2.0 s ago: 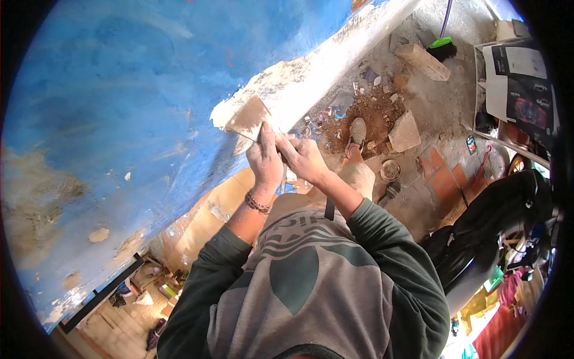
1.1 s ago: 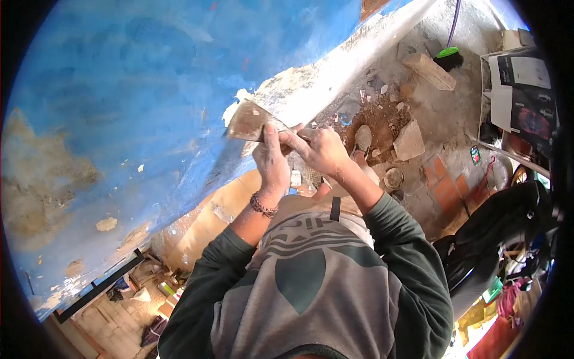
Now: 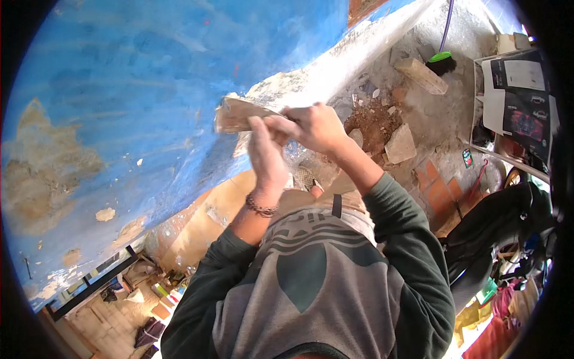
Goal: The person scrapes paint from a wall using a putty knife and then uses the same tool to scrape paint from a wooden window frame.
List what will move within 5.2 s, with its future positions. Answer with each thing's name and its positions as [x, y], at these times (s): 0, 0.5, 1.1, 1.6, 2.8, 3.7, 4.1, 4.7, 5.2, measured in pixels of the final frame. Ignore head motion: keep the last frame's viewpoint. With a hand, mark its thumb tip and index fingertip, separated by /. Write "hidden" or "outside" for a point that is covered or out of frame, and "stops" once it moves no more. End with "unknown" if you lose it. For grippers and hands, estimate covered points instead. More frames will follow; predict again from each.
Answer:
metal putty knife with pale handle: [265, 119] [270, 122] [273, 115] [282, 119] [269, 121] [260, 117] [256, 114] [257, 117] [264, 118]
left hand: [250, 117]/[283, 112] [266, 117]/[283, 122] [264, 110]/[283, 111] [277, 113]/[291, 115] [262, 113]/[282, 119] [254, 116]/[274, 125] [245, 111]/[266, 114] [245, 114]/[266, 118] [255, 111]/[275, 116]
right hand: [272, 121]/[281, 120] [276, 126]/[277, 135] [281, 117]/[284, 123] [290, 121]/[294, 127] [278, 123]/[281, 128] [270, 128]/[269, 134] [265, 121]/[269, 121] [270, 126]/[272, 122] [272, 122]/[278, 120]

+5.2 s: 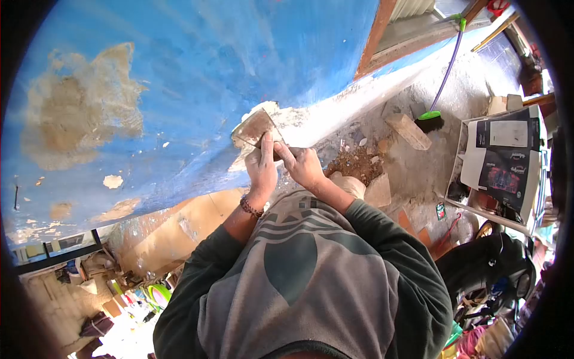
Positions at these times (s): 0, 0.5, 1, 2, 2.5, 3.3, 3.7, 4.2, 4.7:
metal putty knife with pale handle: [270, 141] [271, 143] [274, 130] [274, 155] [254, 159] [254, 163] [254, 162] [263, 152] [270, 152]
left hand: [265, 133]/[279, 142] [270, 130]/[270, 132] [274, 125]/[274, 128] [264, 176]/[268, 166] [239, 182]/[247, 173] [235, 187]/[243, 176] [230, 189]/[241, 181] [229, 181]/[246, 181] [241, 184]/[250, 183]
right hand: [276, 146]/[279, 146] [277, 144]/[268, 162] [271, 139]/[265, 142] [270, 141]/[284, 132] [253, 136]/[257, 130] [270, 119]/[264, 123] [257, 132]/[254, 141] [270, 123]/[259, 131] [273, 125]/[273, 129]

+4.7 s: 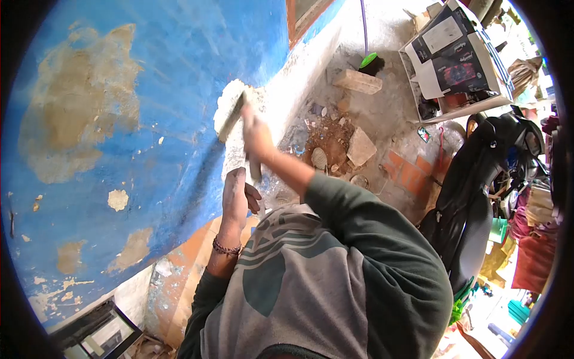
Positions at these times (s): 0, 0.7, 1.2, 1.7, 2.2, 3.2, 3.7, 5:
metal putty knife with pale handle: [250, 135] [256, 94] [260, 133] [266, 69] [317, 103] outside outside outside
left hand: [239, 167]/[246, 168] [241, 176]/[245, 178] [251, 158]/[256, 160] [258, 149]/[262, 154] [299, 97]/[289, 98] outside outside outside
right hand: [243, 108]/[244, 116] [247, 88]/[257, 69] [249, 126]/[254, 106] [254, 65]/[262, 46] [318, 106]/[310, 103] outside outside outside

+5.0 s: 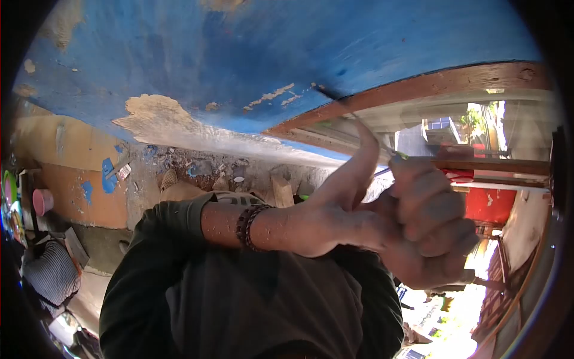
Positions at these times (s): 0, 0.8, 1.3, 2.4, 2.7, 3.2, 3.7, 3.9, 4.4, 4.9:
metal putty knife with pale handle: [384, 148] [402, 166] [395, 160] [382, 157] [403, 172] [355, 134] [310, 159] [275, 174] [201, 150] [181, 138]
left hand: [396, 232]/[411, 119] [385, 231]/[379, 115] [390, 253]/[399, 133] [359, 242]/[371, 110] [345, 264]/[386, 118] [335, 242]/[359, 108] [296, 181]/[311, 144] [283, 191]/[288, 180] [185, 167]/[199, 159] [147, 173]/[156, 142]
right hand: [359, 153]/[374, 136] [438, 231]/[435, 250] [423, 245]/[423, 235] [455, 264]/[407, 260] [454, 273]/[419, 269] [412, 203]/[384, 211] [336, 181]/[323, 167] [256, 214]/[275, 185] [195, 142]/[229, 135] [182, 117]/[229, 112]

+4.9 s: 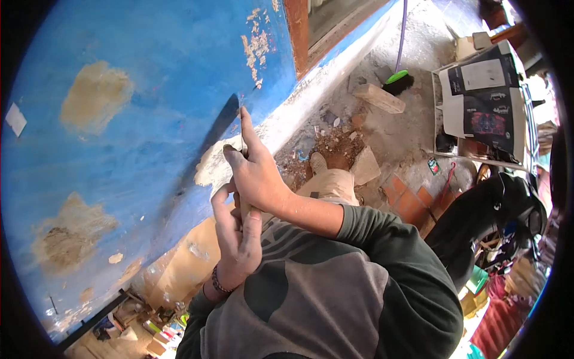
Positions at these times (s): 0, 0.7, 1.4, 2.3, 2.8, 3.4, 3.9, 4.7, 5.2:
metal putty knife with pale handle: [244, 157] [253, 122] [280, 102] [278, 107] [284, 97] [281, 103] [281, 106] [272, 98] [260, 145]
left hand: [249, 204]/[234, 180] [249, 164]/[248, 152] [282, 146]/[271, 131] [302, 157]/[285, 132] [301, 149]/[286, 129] [304, 154]/[290, 135] [310, 159]/[287, 139] [301, 163]/[275, 134] [280, 195]/[263, 168]
right hand: [229, 146]/[249, 103] [253, 105]/[264, 73] [270, 99]/[278, 67] [272, 86]/[273, 53] [268, 90]/[279, 55] [281, 95]/[282, 57] [280, 95]/[278, 56] [267, 73]/[269, 43] [249, 127]/[258, 87]

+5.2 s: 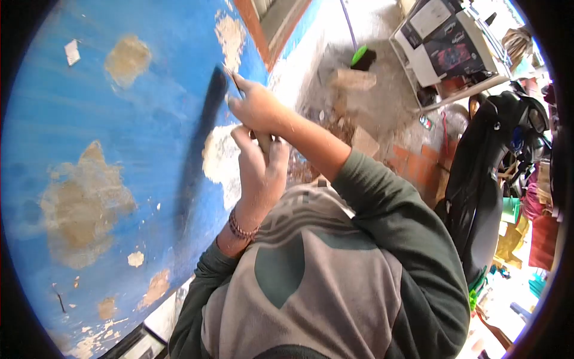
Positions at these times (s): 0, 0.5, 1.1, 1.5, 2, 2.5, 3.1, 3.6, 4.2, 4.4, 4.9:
metal putty knife with pale handle: [248, 108] [236, 136] [239, 147] [241, 158] [242, 160] [238, 164] [225, 170] [224, 172] [231, 168] [234, 169] [224, 166]
left hand: [275, 136]/[256, 123] [246, 172]/[233, 155] [259, 179]/[245, 159] [261, 175]/[244, 163] [261, 181]/[247, 170] [262, 189]/[246, 180] [261, 203]/[248, 216] [270, 186]/[258, 202] [215, 165]/[230, 150] [228, 165]/[221, 146] [246, 187]/[243, 192]
right hand: [236, 99]/[235, 73] [228, 127]/[232, 95] [229, 139]/[233, 124] [228, 151]/[235, 137] [234, 151]/[237, 142] [224, 152]/[229, 156] [215, 154]/[223, 151] [254, 160]/[246, 134] [225, 175]/[218, 155] [224, 161]/[225, 143] [225, 165]/[213, 145]

